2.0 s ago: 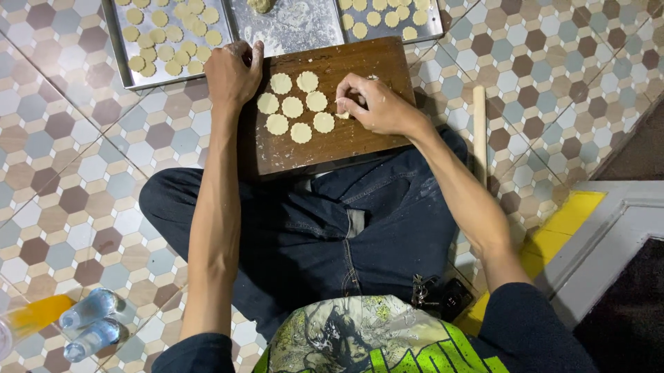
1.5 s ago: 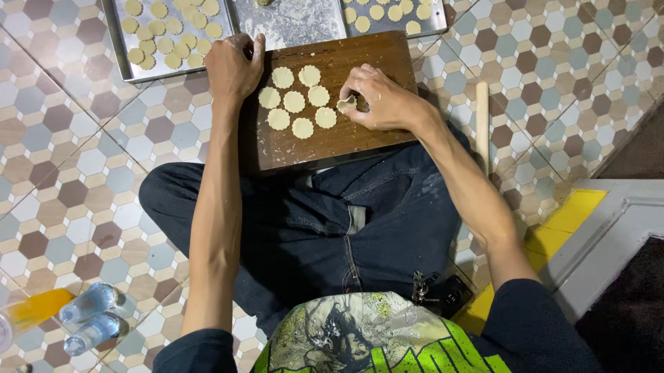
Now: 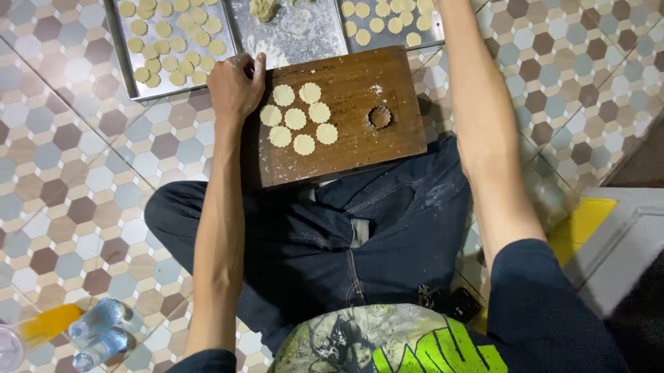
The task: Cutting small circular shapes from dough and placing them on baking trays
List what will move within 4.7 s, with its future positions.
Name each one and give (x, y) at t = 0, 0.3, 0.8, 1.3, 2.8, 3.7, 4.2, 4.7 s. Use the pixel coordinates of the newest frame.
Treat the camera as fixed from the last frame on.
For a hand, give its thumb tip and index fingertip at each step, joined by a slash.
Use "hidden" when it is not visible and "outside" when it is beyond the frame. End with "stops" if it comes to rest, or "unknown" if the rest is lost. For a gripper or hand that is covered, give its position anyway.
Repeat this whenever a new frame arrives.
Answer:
scalloped dough circle: (310, 93) (310, 93) (310, 93) (307, 91) (310, 90) (299, 82) (339, 50) hidden

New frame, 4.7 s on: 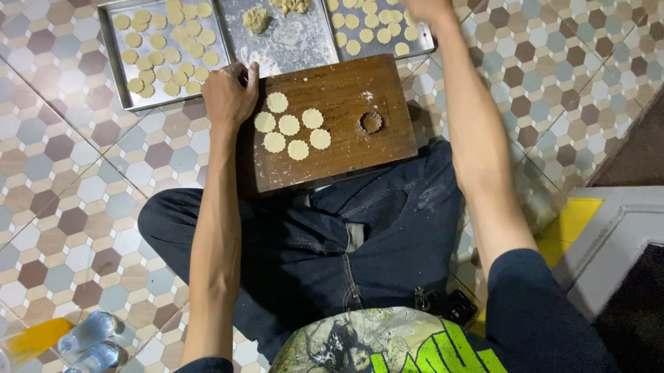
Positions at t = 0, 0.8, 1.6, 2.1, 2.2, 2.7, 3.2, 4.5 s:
right hand: (395, 10)/outside (293, 109)/(279, 89) (283, 98)/(277, 99) (281, 108)/(272, 87) (279, 109)/(273, 94) (287, 108)/(274, 92) (284, 106)/(277, 92) (419, 67)/(420, 56)

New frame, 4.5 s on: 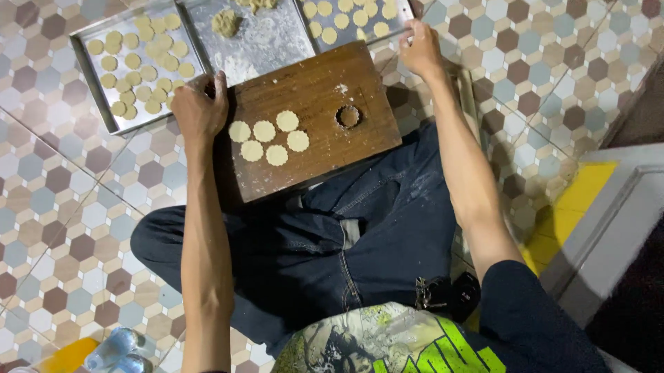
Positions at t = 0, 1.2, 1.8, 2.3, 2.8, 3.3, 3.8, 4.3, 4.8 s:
scalloped dough circle: (298, 141) (294, 143) (291, 144) (285, 148) (299, 88) (355, 21) hidden hidden hidden
right hand: (403, 41)/(403, 28) (296, 141)/(300, 129) (293, 143)/(294, 133) (290, 143)/(292, 145) (302, 85)/(305, 77) (351, 19)/(362, 5) (293, 115)/(283, 102) (288, 120)/(286, 116) (288, 124)/(285, 123)

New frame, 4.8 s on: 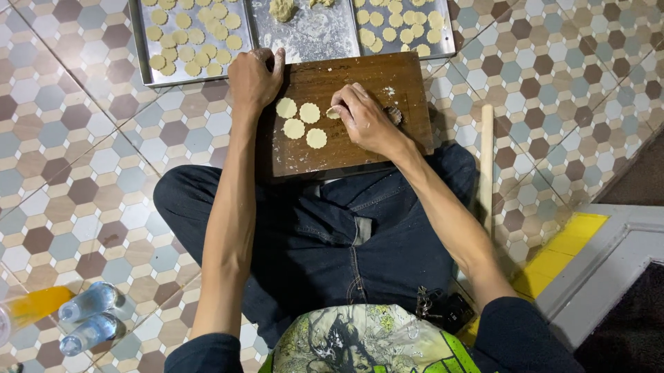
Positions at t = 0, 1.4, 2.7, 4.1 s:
scalloped dough circle: (334, 112) (417, 14) hidden hidden
left hand: (281, 50)/(272, 69) (295, 44)/(280, 62) (286, 54)/(279, 71) (290, 57)/(281, 77)
right hand: (336, 109)/(335, 107) (421, 20)/(429, 6) (313, 113)/(313, 106) (305, 105)/(302, 90)

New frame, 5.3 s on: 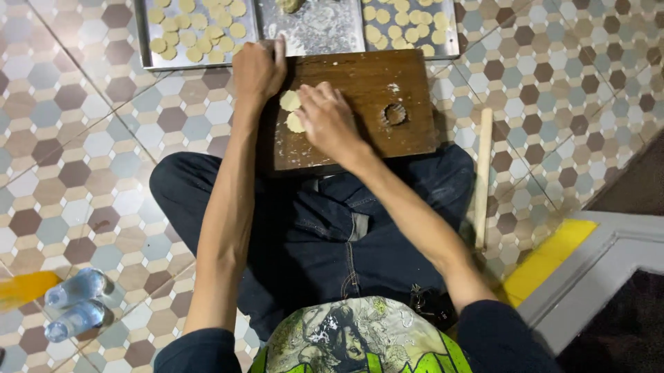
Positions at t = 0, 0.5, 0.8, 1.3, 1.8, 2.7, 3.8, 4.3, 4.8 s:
scalloped dough circle: (290, 100) (285, 104) (282, 99) (283, 98) (401, 34) hidden hidden hidden hidden
right hand: (298, 110)/(297, 89) (293, 105)/(295, 90) (285, 100)/(286, 95) (286, 98)/(284, 89) (403, 25)/(416, 21) (318, 137)/(316, 115) (446, 14)/outside (438, 51)/(438, 46) (305, 125)/(291, 104)

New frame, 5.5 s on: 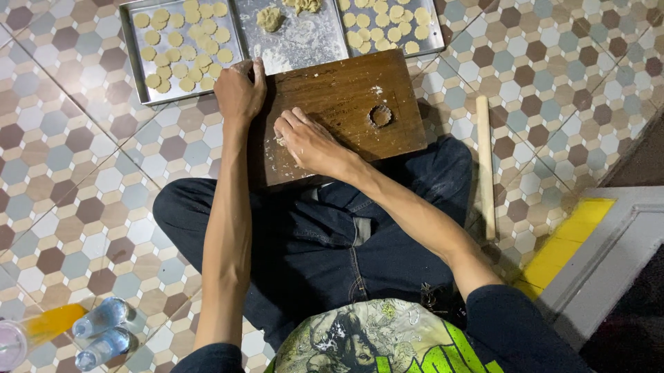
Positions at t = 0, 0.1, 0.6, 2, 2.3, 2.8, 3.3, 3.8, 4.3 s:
scalloped dough circle: (280, 139) (280, 139) (357, 52) hidden hidden hidden hidden hidden hidden
left hand: (257, 58)/(254, 76) (257, 58)/(253, 76) (258, 60)/(253, 73) (262, 61)/(254, 77) (264, 52)/(259, 73) (257, 36)/(249, 53) (240, 44)/(237, 46) (271, 30)/(255, 6) (264, 18)/(260, 23)
right hand: (289, 138)/(283, 135) (288, 137)/(284, 134) (358, 51)/(361, 48) (347, 123)/(354, 102) (347, 116)/(353, 99) (337, 105)/(345, 90) (340, 121)/(349, 103) (330, 115)/(341, 93) (333, 115)/(344, 91)

